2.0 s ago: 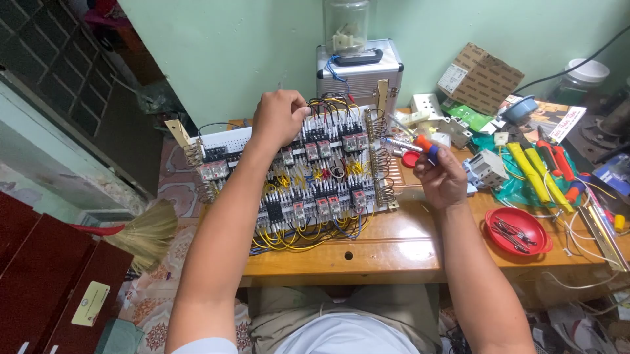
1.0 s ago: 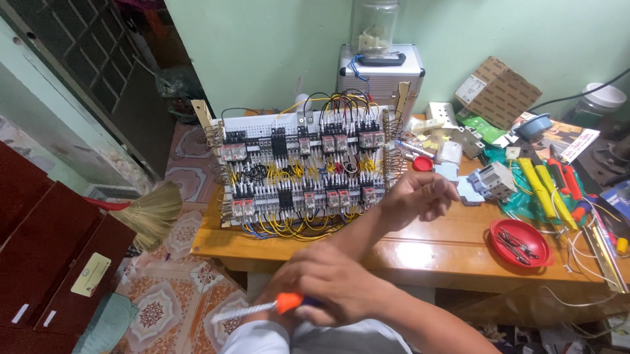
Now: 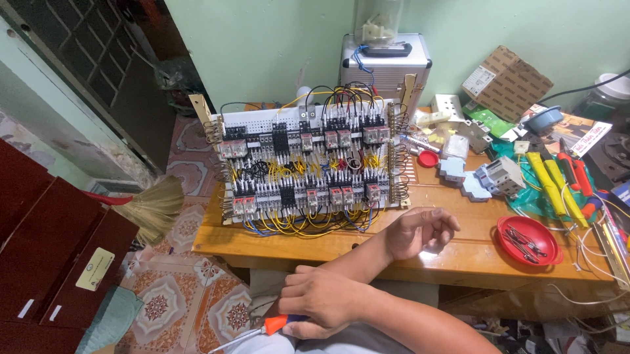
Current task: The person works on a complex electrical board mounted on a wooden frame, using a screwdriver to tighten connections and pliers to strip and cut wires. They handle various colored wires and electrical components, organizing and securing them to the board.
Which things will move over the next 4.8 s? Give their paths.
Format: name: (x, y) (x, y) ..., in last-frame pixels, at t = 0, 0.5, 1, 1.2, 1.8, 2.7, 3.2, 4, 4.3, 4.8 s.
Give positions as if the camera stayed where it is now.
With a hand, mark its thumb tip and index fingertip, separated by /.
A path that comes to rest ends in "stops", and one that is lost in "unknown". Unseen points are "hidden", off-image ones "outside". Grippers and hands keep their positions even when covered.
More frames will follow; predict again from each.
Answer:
orange and blue screwdriver: (274, 325) (273, 324) (281, 309) (277, 308) (475, 226) (474, 219) (473, 218) (469, 219) (467, 218) (463, 218)
left hand: (439, 213)/(456, 229) (443, 231)/(449, 240) (451, 231)/(452, 241) (453, 231)/(453, 241) (435, 207)/(444, 233) (443, 219)/(446, 220) (428, 250)/(431, 235) (319, 104)/(320, 98) (320, 106)/(324, 96) (315, 111)/(323, 92)
right hand: (284, 330)/(295, 317) (282, 328)/(288, 317) (290, 316)/(296, 307) (286, 315)/(297, 306) (471, 238)/(446, 239) (474, 225)/(461, 232) (472, 225)/(462, 232) (467, 227)/(458, 234) (464, 228)/(456, 233) (460, 227)/(450, 231)

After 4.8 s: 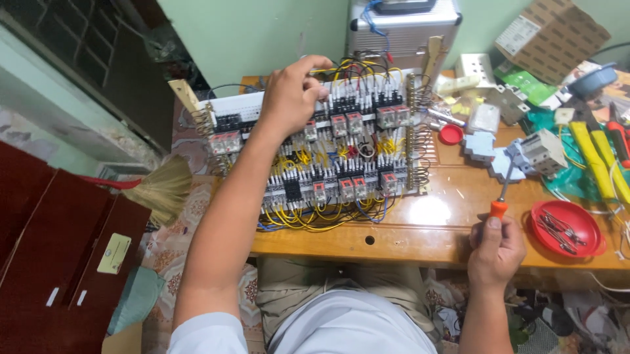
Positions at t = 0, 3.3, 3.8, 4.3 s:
orange and blue screwdriver: (498, 208) (486, 195) (487, 200) (502, 175)
right hand: (495, 220)/(482, 222) (474, 213)/(481, 199) (460, 222)/(474, 203) (461, 209)/(480, 185)

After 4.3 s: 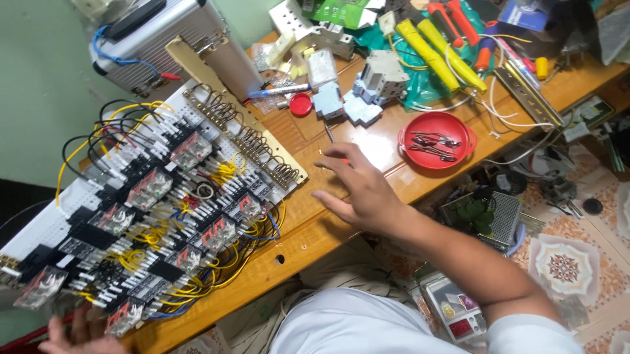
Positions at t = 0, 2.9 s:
wired relay board on wooden frame: (153, 218) (197, 270)
left hand: (44, 347)/(52, 317) outside
right hand: (315, 194)/(317, 160) (322, 204)/(316, 179)

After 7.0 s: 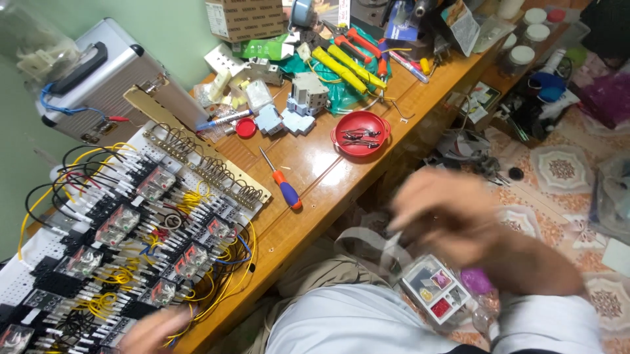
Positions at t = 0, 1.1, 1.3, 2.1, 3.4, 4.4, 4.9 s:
white wire: (379, 244) (267, 294) (244, 222) (337, 51) (235, 68) stops
short yellow wire: hidden (375, 96) (394, 82) (438, 55) (209, 215) (226, 227) (214, 224)
right hand: (416, 219)/(402, 223) (389, 91)/(394, 96) (406, 80)/(405, 83) (461, 68)/(455, 71) (229, 211)/(234, 206) (253, 204)/(260, 193) (244, 202)/(253, 193)

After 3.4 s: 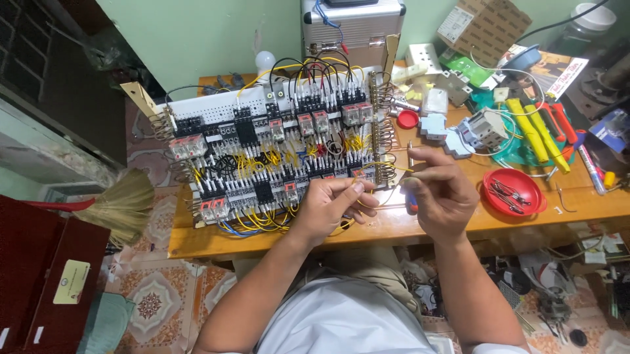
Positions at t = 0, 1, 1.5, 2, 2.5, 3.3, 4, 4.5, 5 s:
short yellow wire: (382, 169) (376, 187) (376, 179) (361, 182) (352, 177) (358, 180) (359, 184) (395, 168) (481, 153)
left hand: (363, 186)/(375, 183) (346, 190)/(350, 195) (362, 177)/(353, 164) (388, 200)/(357, 158) (377, 197)/(358, 162) (380, 201)/(369, 168) (355, 173)/(365, 160) (397, 169)/(406, 160) (470, 155)/(481, 148)
right hand: (414, 178)/(418, 178) (414, 187)/(431, 182) (403, 179)/(415, 177) (398, 192)/(412, 200) (388, 198)/(401, 199) (389, 208)/(400, 201) (373, 215)/(384, 214) (419, 201)/(425, 194) (553, 118)/(569, 111)

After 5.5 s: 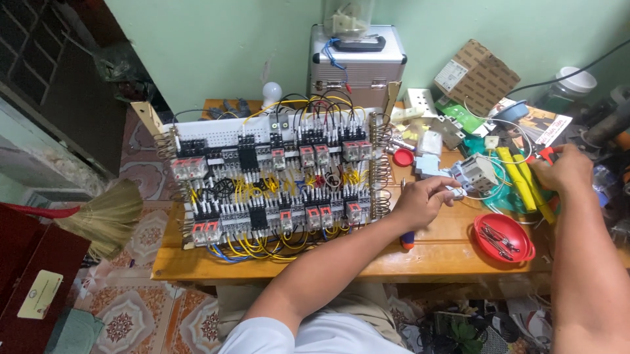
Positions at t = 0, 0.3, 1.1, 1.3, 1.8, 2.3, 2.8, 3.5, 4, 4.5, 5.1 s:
red-handled cutting pliers: (546, 155) (575, 161) outside outside (463, 240) (453, 238) (455, 237) (453, 242) (475, 240) (591, 202) (595, 215)
left hand: (449, 192)/(459, 185) (450, 189)/(459, 181) (443, 184)/(451, 178) (443, 182)/(445, 177) (446, 180)/(449, 177) (450, 182)/(454, 183) (453, 186)/(455, 187) (446, 191)/(448, 194) (440, 185)/(444, 191) (444, 200)/(444, 198) (438, 195)/(450, 188)
right hand: (530, 159)/(556, 153) (571, 157)/(582, 163) outside outside (493, 233)/(454, 214) (469, 230)/(442, 216) (468, 232)/(444, 218) (472, 226)/(443, 213) (476, 239)/(461, 220) (574, 204)/(601, 178) (560, 202)/(587, 196)

